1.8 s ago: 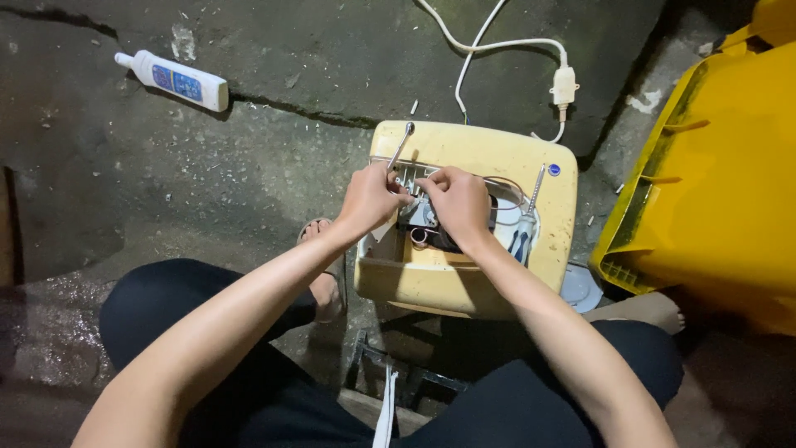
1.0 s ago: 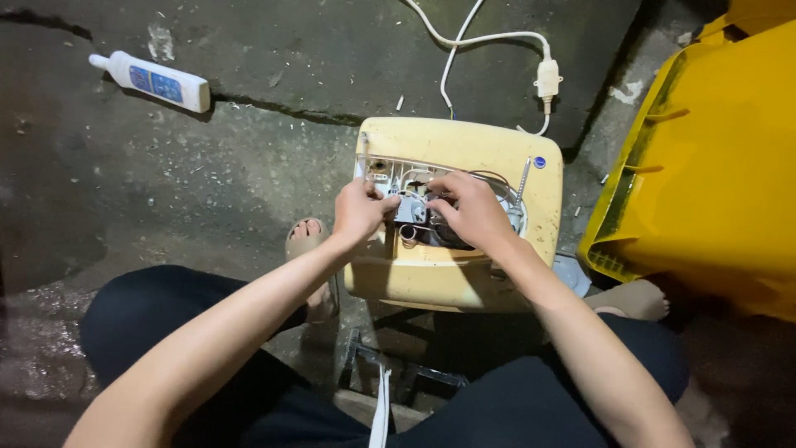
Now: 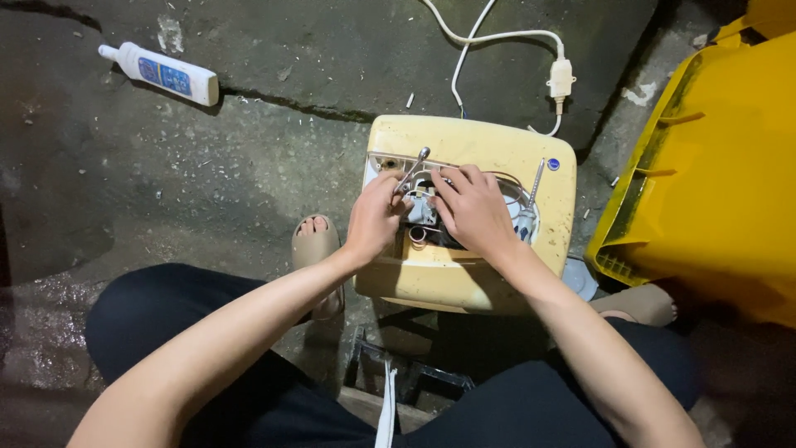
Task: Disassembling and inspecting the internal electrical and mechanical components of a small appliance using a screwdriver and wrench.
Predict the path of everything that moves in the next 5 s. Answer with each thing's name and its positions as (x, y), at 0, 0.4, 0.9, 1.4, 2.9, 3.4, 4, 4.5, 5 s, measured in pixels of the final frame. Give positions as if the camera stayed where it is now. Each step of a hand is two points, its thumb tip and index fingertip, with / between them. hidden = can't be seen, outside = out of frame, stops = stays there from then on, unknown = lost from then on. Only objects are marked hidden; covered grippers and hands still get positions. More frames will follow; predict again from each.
small silver wrench: (410, 173) (412, 163) (376, 161) (374, 160) (292, 129) (385, 139) (329, 149) (325, 170) (321, 191)
left hand: (415, 204)/(398, 203) (419, 204)/(413, 189) (415, 200)/(401, 194) (414, 206)/(403, 193) (351, 130)/(372, 160) (415, 143)/(399, 166) (340, 157)/(334, 171) (305, 156)/(323, 161) (474, 170)/(493, 153)
right hand: (434, 199)/(430, 174) (434, 195)/(439, 173) (425, 230)/(430, 205) (435, 237)/(433, 209) (537, 225)/(533, 218) (562, 266)/(569, 258) (579, 265)/(574, 268) (622, 221)/(618, 219) (504, 160)/(496, 156)

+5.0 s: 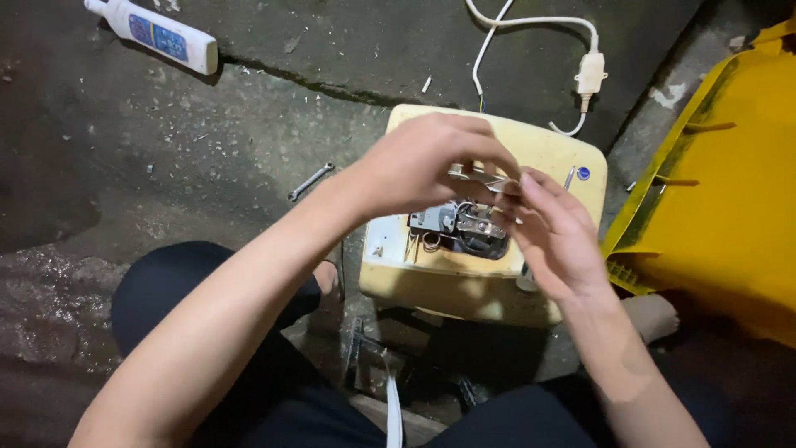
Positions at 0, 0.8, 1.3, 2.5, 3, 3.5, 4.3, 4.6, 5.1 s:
screwdriver with grey and blue handle: (566, 184) (566, 184) (558, 239) (549, 268) (551, 270) (568, 280) (511, 196) (466, 150) (396, 157)
small metal screw: hidden hidden hidden (537, 173) (543, 179) (558, 190) (536, 71) hidden hidden
left hand: (488, 195)/(513, 179) (503, 128)/(497, 126) (526, 124)/(541, 107) (545, 167)/(540, 161) (550, 174)/(550, 171) (566, 185)/(562, 184) (440, 202)/(545, 252) (499, 215)/(521, 224) (452, 202)/(439, 132)
right hand: (522, 181)/(513, 175) (562, 219)/(559, 213) (536, 248)/(563, 236) (535, 305)/(538, 274) (534, 305)/(535, 270) (544, 312)/(549, 283) (501, 224)/(491, 196) (495, 185)/(478, 183) (434, 235)/(444, 205)

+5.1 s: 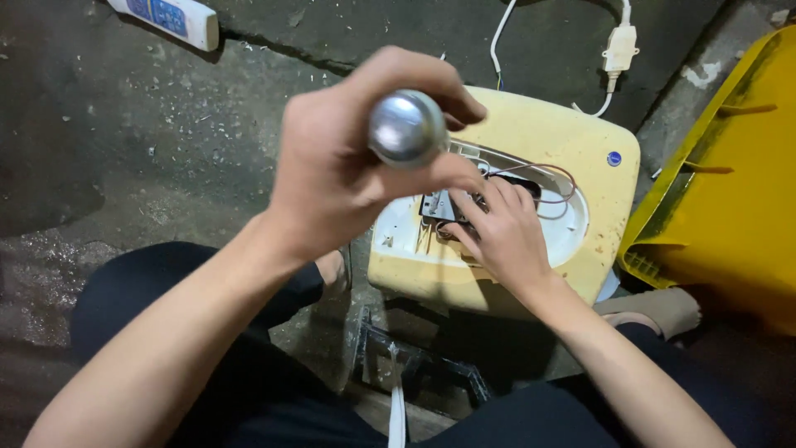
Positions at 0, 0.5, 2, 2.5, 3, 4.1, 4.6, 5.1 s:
screwdriver with grey and blue handle: (408, 129) (436, 145) (405, 180) (378, 168) (389, 170) (446, 126) (443, 144) (455, 149)
left hand: (474, 189)/(460, 101) (501, 186)/(482, 127) (435, 203)/(449, 176) (418, 181)/(431, 183) (417, 181)/(431, 176) (494, 153)/(449, 128) (492, 179)/(468, 144) (493, 178)/(487, 146)
right hand: (446, 224)/(456, 191) (450, 214)/(464, 210) (446, 212)/(462, 207) (451, 215)/(460, 198) (452, 216)/(456, 206) (453, 212)/(433, 183) (458, 216)/(437, 182) (448, 209)/(444, 202)

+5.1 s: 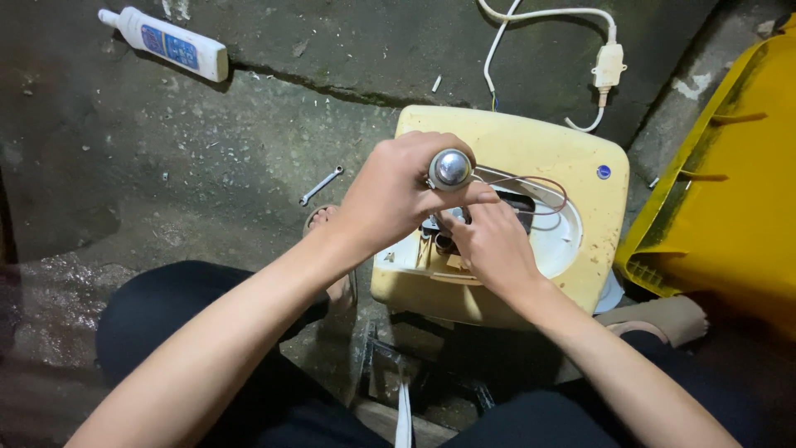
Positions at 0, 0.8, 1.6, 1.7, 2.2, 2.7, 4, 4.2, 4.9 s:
screwdriver with grey and blue handle: (448, 171) (450, 168) (466, 169) (471, 164) (451, 191) (448, 178) (456, 179) (463, 181) (474, 175)
left hand: (484, 197)/(477, 167) (485, 193)/(468, 153) (490, 191)/(524, 157) (472, 198)/(522, 150) (498, 192)/(511, 155) (477, 173)/(519, 130) (474, 193)/(478, 170) (482, 200)/(500, 171) (481, 200)/(518, 145)
right hand: (447, 225)/(443, 218) (455, 232)/(449, 223) (463, 223)/(460, 223) (473, 228)/(459, 203) (459, 222)/(459, 205) (466, 227)/(467, 199) (450, 195)/(445, 170) (443, 202)/(439, 174) (445, 199)/(448, 194)

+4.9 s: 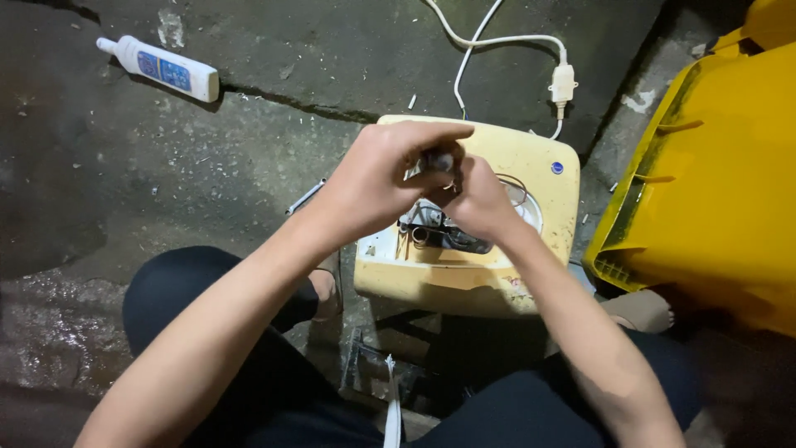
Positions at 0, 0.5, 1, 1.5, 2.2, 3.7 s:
screwdriver with grey and blue handle: (438, 162) (416, 152) (421, 153) (423, 154) (426, 156) hidden
left hand: (443, 179)/(469, 130) (431, 159)/(444, 128) (426, 167)/(450, 142) (439, 171)/(444, 135) (442, 163)/(455, 142) (435, 161)/(447, 146)
right hand: (416, 188)/(419, 184) (409, 173)/(417, 168) (412, 179)/(409, 161) (412, 178)/(417, 175) (409, 190)/(406, 162) (414, 180)/(412, 146)

